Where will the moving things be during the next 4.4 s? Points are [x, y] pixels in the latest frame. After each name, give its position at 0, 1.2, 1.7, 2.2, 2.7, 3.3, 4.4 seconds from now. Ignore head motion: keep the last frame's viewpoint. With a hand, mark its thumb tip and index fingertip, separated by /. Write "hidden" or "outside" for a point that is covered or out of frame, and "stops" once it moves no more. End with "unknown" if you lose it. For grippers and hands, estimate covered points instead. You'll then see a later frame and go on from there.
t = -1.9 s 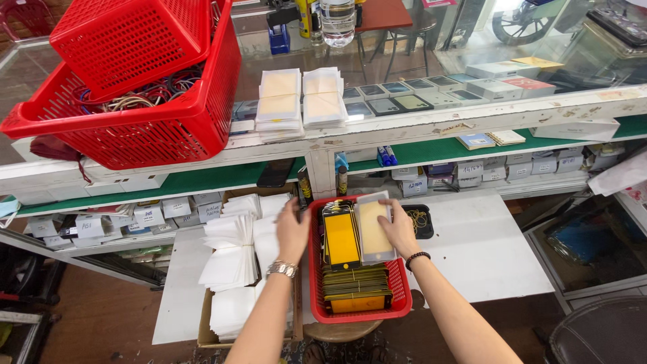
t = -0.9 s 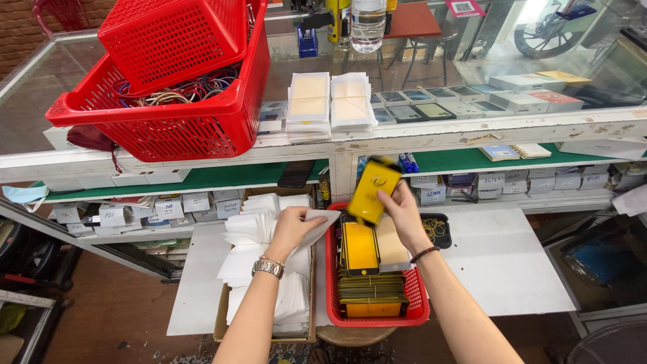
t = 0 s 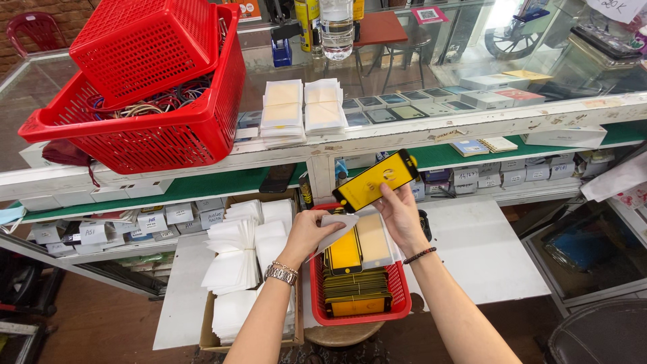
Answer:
yellow and black screen protector: [376, 181] [375, 226] [377, 233] [377, 233] [377, 233] [377, 233] hidden
translucent white sleeve: [335, 229] [375, 226] [377, 233] [377, 233] [377, 233] [377, 233] hidden
yellow and black screen protector: [344, 249] [344, 249] [339, 242] [354, 222] [368, 172] [377, 177] [377, 237]
translucent white sleeve: hidden hidden [282, 256] [281, 245] [331, 219] [335, 231] [377, 237]
left hand: [344, 225]/[336, 221] [332, 203]/[325, 202] [275, 244]/[273, 222] [283, 220]/[279, 218] [339, 219]/[328, 195] [344, 213]/[333, 188] [282, 234]/[284, 218]
right hand: [384, 186]/[386, 173] [375, 219]/[380, 193] [334, 245]/[358, 218] [352, 220]/[357, 208] [369, 178]/[368, 169] [378, 182]/[378, 172] [386, 225]/[380, 212]

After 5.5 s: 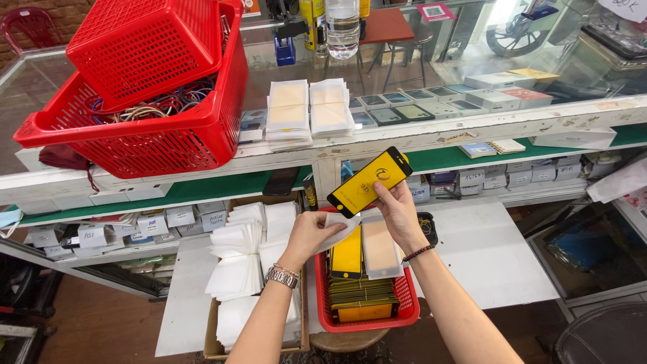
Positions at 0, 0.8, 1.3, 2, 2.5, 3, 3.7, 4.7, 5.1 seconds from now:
yellow and black screen protector: [370, 182] [359, 212] [359, 235] [382, 243] [382, 243] [382, 243] [382, 243] hidden hidden
translucent white sleeve: [337, 230] [336, 263] [359, 235] [382, 243] [382, 243] [382, 243] [382, 243] hidden hidden
yellow and black screen protector: [347, 251] hidden hidden [346, 241] [356, 237] [372, 180] [378, 189] [380, 240] [382, 244]
translucent white sleeve: hidden hidden hidden [282, 254] [312, 235] [344, 236] [339, 250] [381, 240] [382, 244]
left hand: [344, 226]/[339, 222] [350, 227]/[350, 232] [338, 205]/[334, 206] [288, 231]/[283, 231] [324, 223]/[315, 223] [354, 234]/[341, 218] [351, 224]/[348, 222] [281, 251]/[282, 234] [284, 228]/[278, 230]
right hand: [378, 183]/[380, 171] [365, 207]/[362, 192] [367, 223]/[369, 198] [343, 246]/[364, 219] [357, 238]/[359, 230] [372, 188]/[373, 174] [374, 197]/[374, 184] [383, 237]/[378, 216] [333, 254]/[360, 220]

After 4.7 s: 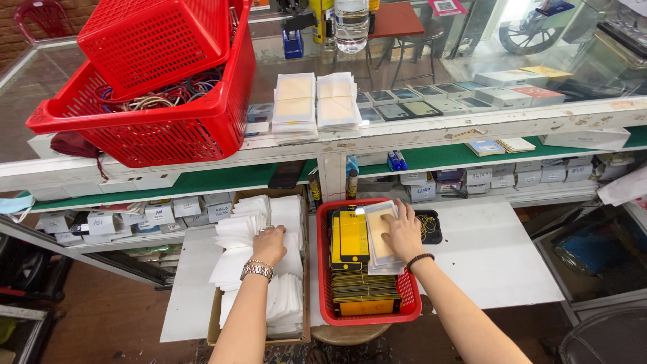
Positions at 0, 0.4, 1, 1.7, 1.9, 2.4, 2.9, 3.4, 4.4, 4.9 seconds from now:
yellow and black screen protector: [353, 236] [347, 230] [364, 185] [375, 186] [362, 201] [346, 237] [383, 238] stops
translucent white sleeve: [289, 253] [287, 249] [316, 229] [334, 247] [336, 250] [346, 236] [383, 238] stops
yellow and black screen protector: hidden hidden [351, 251] [351, 251] [351, 251] [351, 251] [351, 251] [342, 225] [385, 187] [356, 219]
translucent white sleeve: hidden hidden hidden hidden hidden hidden [292, 255] [289, 238] [335, 246] [339, 252]
left hand: [284, 244]/[285, 227] [287, 221]/[281, 223] [328, 226]/[322, 221] [350, 223]/[348, 223] [354, 225]/[351, 225] [336, 200]/[334, 200] [291, 245]/[287, 233] [300, 213]/[289, 211] [349, 218]/[344, 214] [350, 216]/[347, 216]
right hand: [386, 233]/[382, 211] [335, 248]/[364, 215] [367, 197]/[367, 186] [371, 200]/[368, 189] [364, 210]/[361, 193] [358, 224]/[364, 192] [355, 238]/[367, 215] [351, 227]/[356, 217] [372, 199]/[369, 187] [360, 194]/[357, 174]

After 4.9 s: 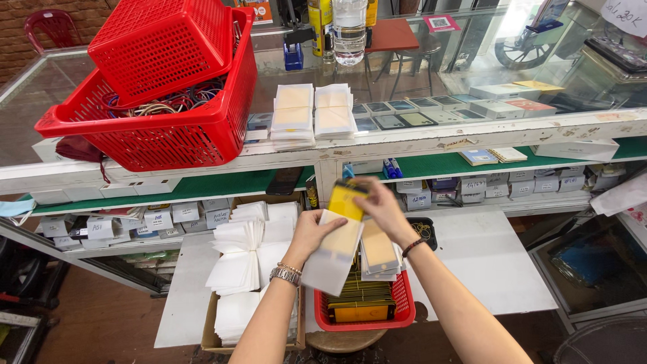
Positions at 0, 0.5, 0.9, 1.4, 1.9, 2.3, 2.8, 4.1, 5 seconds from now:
yellow and black screen protector: [344, 216] [373, 244] [368, 247] stops
translucent white sleeve: [332, 253] [374, 244] [368, 247] stops
yellow and black screen protector with handwriting: hidden [337, 241] [337, 241] [336, 236] [338, 234] [352, 194] [356, 191] [365, 189] [357, 183]
translucent white sleeve: hidden hidden [283, 261] [292, 241] [314, 240] [313, 241] [338, 245] [327, 241] [328, 249]
left hand: [344, 221]/[342, 221] [289, 234]/[293, 224] [282, 254]/[278, 245] [300, 221]/[294, 220] [308, 211]/[309, 209] [323, 236]/[320, 232] [347, 242]/[341, 236] [341, 232]/[340, 226] [331, 220]/[335, 221]
right hand: [354, 200]/[352, 180] [380, 235]/[375, 217] [327, 257]/[352, 224] [328, 260]/[351, 227] [330, 256]/[351, 225] [351, 207]/[355, 196] [353, 206]/[351, 197] [362, 202]/[358, 195] [356, 200]/[351, 196]

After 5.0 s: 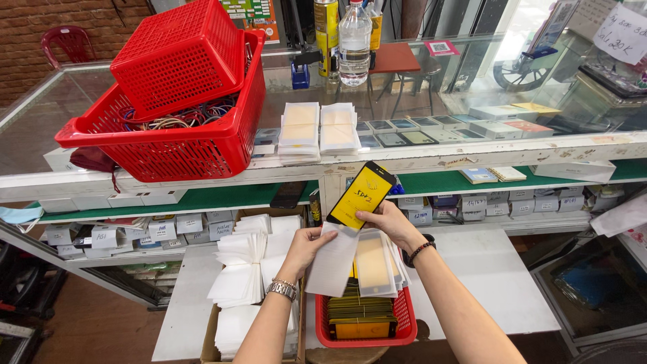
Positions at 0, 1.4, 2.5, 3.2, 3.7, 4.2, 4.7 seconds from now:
yellow and black screen protector with handwriting: [361, 197] [369, 252] [369, 252] [369, 252] [369, 252] [369, 252] hidden
translucent white sleeve: [332, 261] [369, 252] [369, 252] [369, 252] [369, 252] [369, 252] hidden
yellow and black screen protector: hidden [335, 249] [341, 239] [353, 207] [351, 210] [329, 262] [374, 254]
translucent white sleeve: hidden [287, 271] [318, 267] [331, 276] [320, 267] [330, 263] [374, 255]
left hand: [334, 234]/[338, 235] [276, 261]/[280, 247] [306, 243]/[305, 233] [342, 246]/[325, 207] [331, 236]/[312, 206] [332, 222]/[313, 204] [345, 255]/[329, 247]
right hand: [359, 215]/[354, 210] [325, 269]/[350, 240] [343, 236]/[349, 227] [355, 219]/[353, 204] [352, 222]/[355, 207] [342, 245]/[337, 225] [373, 260]/[379, 235]

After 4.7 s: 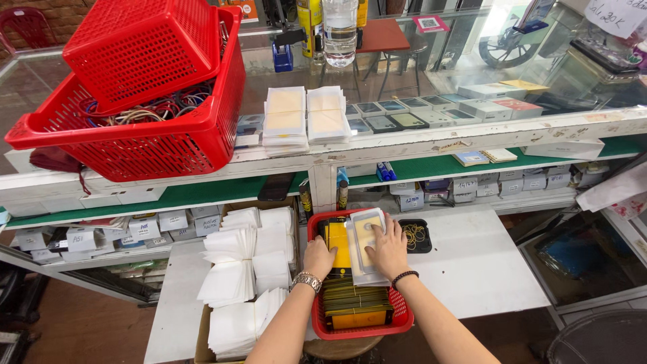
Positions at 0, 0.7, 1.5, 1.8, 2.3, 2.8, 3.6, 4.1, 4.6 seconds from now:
yellow and black screen protector: [339, 245] [339, 245] [331, 231] [333, 232] [339, 190] [342, 190] [326, 199] [326, 205] [318, 199]
translucent white sleeve: hidden hidden [277, 266] [278, 264] [308, 240] [312, 240] [299, 244] stops
left hand: [339, 246]/[323, 238] [345, 238]/[327, 235] [294, 234]/[295, 223] [283, 251]/[278, 246] [319, 236]/[306, 214] [322, 236]/[306, 212] [314, 222]/[305, 201] [316, 224]/[307, 203] [303, 224]/[305, 221]
right hand: [368, 249]/[373, 224] [357, 258]/[359, 233] [336, 220]/[335, 210] [336, 220]/[335, 210] [353, 185]/[351, 176] [357, 188]/[355, 179] [340, 193]/[338, 185] [337, 198]/[336, 189] [330, 191]/[330, 180]

